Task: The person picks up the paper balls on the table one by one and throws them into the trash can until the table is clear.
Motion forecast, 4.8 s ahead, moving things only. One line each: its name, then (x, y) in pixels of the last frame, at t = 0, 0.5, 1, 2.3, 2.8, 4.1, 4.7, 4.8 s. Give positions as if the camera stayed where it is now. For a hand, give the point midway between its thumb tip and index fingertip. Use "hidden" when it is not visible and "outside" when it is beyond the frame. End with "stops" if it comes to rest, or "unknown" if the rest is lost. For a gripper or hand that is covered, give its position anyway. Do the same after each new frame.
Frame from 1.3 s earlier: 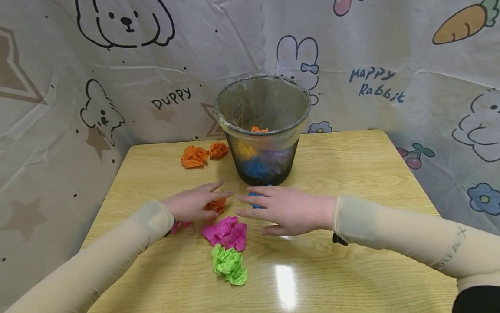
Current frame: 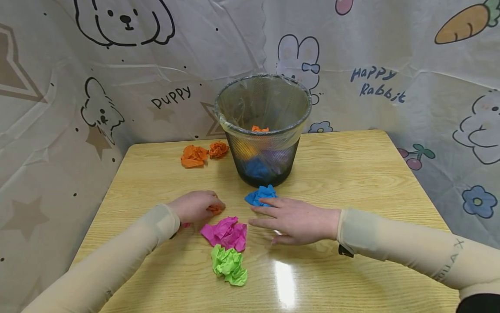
small orange paper ball: (215, 209) (212, 205) (206, 188) (197, 115) (227, 103) (253, 157) stops
left hand: (216, 210) (215, 204) (210, 190) (204, 121) (231, 109) (254, 97) (234, 96) (228, 97)
right hand: (255, 229) (254, 227) (255, 215) (268, 155) unknown

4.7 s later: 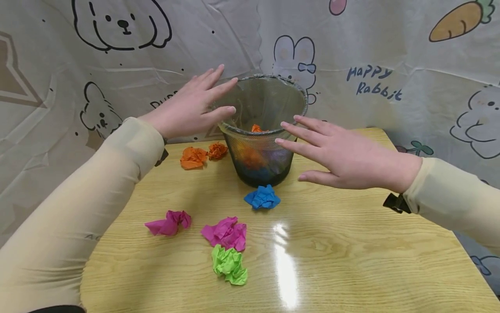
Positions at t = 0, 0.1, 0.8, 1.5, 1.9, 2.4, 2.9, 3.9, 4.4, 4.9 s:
blue paper ball: (263, 198) (263, 198) (263, 198) (263, 198) (263, 198) (255, 199) (259, 207) (264, 213) (267, 207) (277, 188)
left hand: (230, 97) (224, 98) (202, 133) (225, 196) (232, 207) (232, 210) (232, 211) (235, 213) (236, 206) (239, 197)
right hand: (282, 160) (279, 165) (268, 197) (266, 209) (261, 205) (255, 205) (256, 211) (261, 217) (266, 209) (278, 188)

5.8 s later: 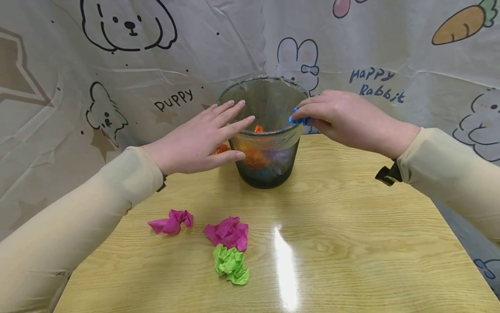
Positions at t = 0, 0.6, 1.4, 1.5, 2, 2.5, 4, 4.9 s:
blue paper ball: (299, 118) (290, 98) (283, 128) stops
green paper ball: (231, 264) (231, 264) (231, 264) (231, 264) (231, 264) (231, 264) (229, 263) (234, 246)
right hand: (294, 123) (282, 101) (274, 95) (274, 95) (270, 96) (253, 126) (226, 267) (238, 255)

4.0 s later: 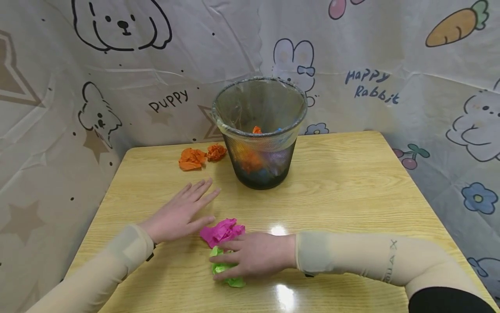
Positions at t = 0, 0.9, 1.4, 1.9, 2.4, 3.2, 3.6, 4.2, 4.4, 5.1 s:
green paper ball: (226, 266) (231, 249) (234, 246) (237, 242) (246, 220) (256, 180) (272, 136) (282, 97) (281, 93) (277, 95)
right hand: (222, 270) (235, 258) (240, 252) (241, 246) (252, 226) (264, 186) (278, 145) (280, 107) (278, 101) (273, 102)

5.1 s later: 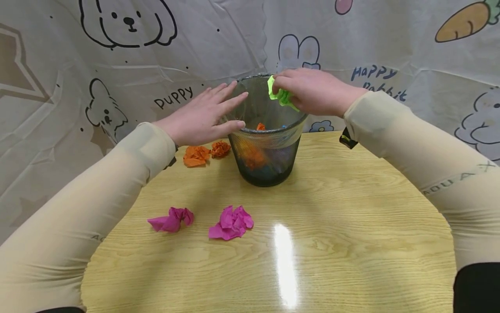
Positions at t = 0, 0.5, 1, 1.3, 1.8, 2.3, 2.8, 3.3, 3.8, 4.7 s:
green paper ball: (281, 92) (268, 122) stops
right hand: (277, 99) (273, 95) (269, 97) (267, 100) (248, 132) (238, 192) (242, 213) (233, 223) (226, 230) (234, 225)

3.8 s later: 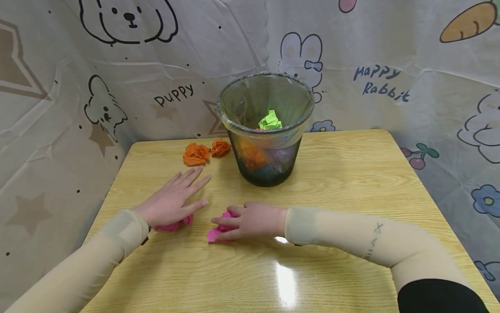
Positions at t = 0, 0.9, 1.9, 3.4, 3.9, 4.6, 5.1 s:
large pink paper ball: (223, 227) (236, 228) (246, 221) (268, 154) (287, 101) (284, 96) (283, 97)
right hand: (226, 230) (234, 224) (239, 223) (267, 156) (283, 106) (281, 99) (281, 101)

